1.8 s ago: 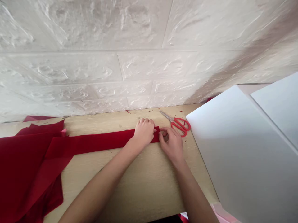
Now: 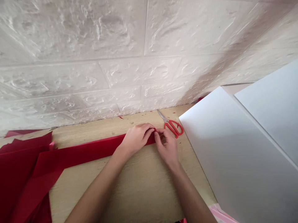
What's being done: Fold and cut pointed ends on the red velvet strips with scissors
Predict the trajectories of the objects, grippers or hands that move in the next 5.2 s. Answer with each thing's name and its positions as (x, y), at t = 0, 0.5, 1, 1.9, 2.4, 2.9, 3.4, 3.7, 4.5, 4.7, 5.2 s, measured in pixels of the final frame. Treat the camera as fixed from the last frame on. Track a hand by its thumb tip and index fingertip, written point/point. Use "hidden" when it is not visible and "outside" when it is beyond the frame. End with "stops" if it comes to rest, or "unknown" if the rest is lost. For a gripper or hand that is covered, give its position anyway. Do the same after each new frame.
right hand: (155, 132)/(153, 133) (155, 132)/(153, 132) (156, 130)/(155, 131) (158, 130)/(155, 131) (156, 126)/(156, 132) (156, 131)/(153, 132) (156, 131)/(155, 133) (157, 129)/(156, 129) (157, 126)/(156, 133) (157, 126)/(156, 133) (152, 133)/(156, 136)

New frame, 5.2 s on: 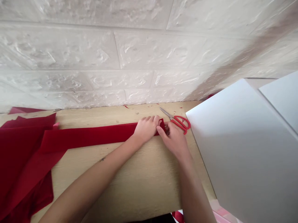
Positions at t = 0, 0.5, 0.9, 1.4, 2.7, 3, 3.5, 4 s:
red velvet strip: (102, 135) (104, 136) (103, 135) (101, 136) (99, 139) (101, 139) (100, 137) (88, 138)
red-handled scissors: (176, 121) (176, 121) (176, 121) (176, 121) (176, 121) (176, 121) (176, 119) (176, 130)
left hand: (159, 121)/(156, 123) (159, 120)/(155, 122) (159, 120)/(154, 122) (158, 120)/(155, 123) (154, 125)/(150, 120) (155, 123)/(152, 124) (155, 121)/(150, 121) (141, 98)/(131, 107)
right hand: (158, 125)/(161, 128) (160, 131)/(161, 131) (161, 129)/(162, 131) (162, 122)/(159, 124) (162, 124)/(158, 125) (163, 122)/(160, 122) (176, 123)/(178, 123) (168, 133)/(165, 125)

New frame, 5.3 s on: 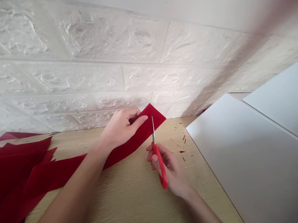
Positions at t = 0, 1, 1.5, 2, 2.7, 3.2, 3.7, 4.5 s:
left hand: (146, 117)/(134, 126) (146, 118)/(136, 127) (147, 118)/(137, 128) (146, 118)/(135, 127) (148, 120)/(139, 129) (149, 122)/(136, 130) (152, 124)/(139, 132) (154, 123)/(152, 128)
right hand: (150, 151)/(146, 153) (148, 152)/(147, 156) (152, 152)/(149, 157) (150, 150)/(149, 160) (150, 150)/(151, 161) (152, 149)/(152, 161) stops

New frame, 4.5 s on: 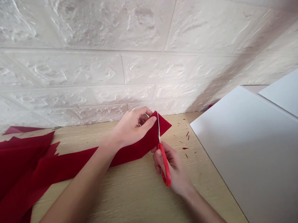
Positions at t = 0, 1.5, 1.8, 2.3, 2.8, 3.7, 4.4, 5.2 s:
red-handled scissors: (162, 151) (161, 149) (160, 149) (160, 149) (160, 148) (163, 145) (174, 142) (166, 149)
left hand: (157, 118)/(154, 123) (154, 115)/(154, 122) (153, 114)/(152, 123) (153, 116)/(152, 124) (154, 117)/(153, 125) (155, 124)/(154, 131) (160, 120)/(160, 125) (162, 118)/(163, 125)
right hand: (154, 148)/(155, 158) (150, 149)/(156, 156) (151, 148)/(155, 157) (149, 149)/(156, 158) (149, 149)/(157, 158) (154, 142)/(161, 156) (164, 139)/(165, 147) (154, 149)/(162, 154)

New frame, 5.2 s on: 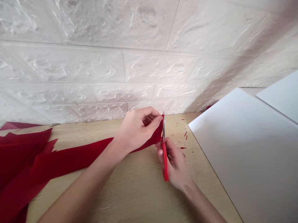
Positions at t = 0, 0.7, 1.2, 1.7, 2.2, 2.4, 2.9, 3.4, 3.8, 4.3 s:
right hand: (153, 148)/(160, 152) (153, 145)/(158, 153) (152, 144)/(159, 153) (155, 143)/(159, 152) (153, 146)/(159, 153) (154, 145)/(159, 153) (152, 146)/(160, 153) (157, 143)/(159, 152) (152, 145)/(160, 153) (157, 143)/(160, 153)

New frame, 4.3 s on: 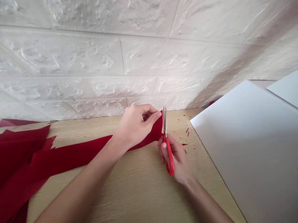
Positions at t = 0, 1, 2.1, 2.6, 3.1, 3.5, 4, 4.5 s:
red velvet strip: (90, 151) (91, 151) (91, 151) (91, 150) (91, 150) (87, 152) (101, 148) (99, 154)
red-handled scissors: (167, 142) (164, 142) (165, 142) (164, 141) (168, 138) (179, 129) stops
left hand: (161, 113)/(161, 120) (159, 114)/(159, 121) (159, 115)/(160, 122) (158, 114)/(159, 122) (159, 113)/(160, 120) (162, 104)/(165, 111) (124, 146)/(123, 133) (104, 178)/(112, 170)
right hand: (159, 140)/(161, 150) (153, 142)/(161, 151) (155, 141)/(162, 152) (156, 140)/(159, 151) (162, 136)/(162, 147) (171, 131)/(175, 137) (181, 131)/(181, 127) (185, 128)/(182, 126)

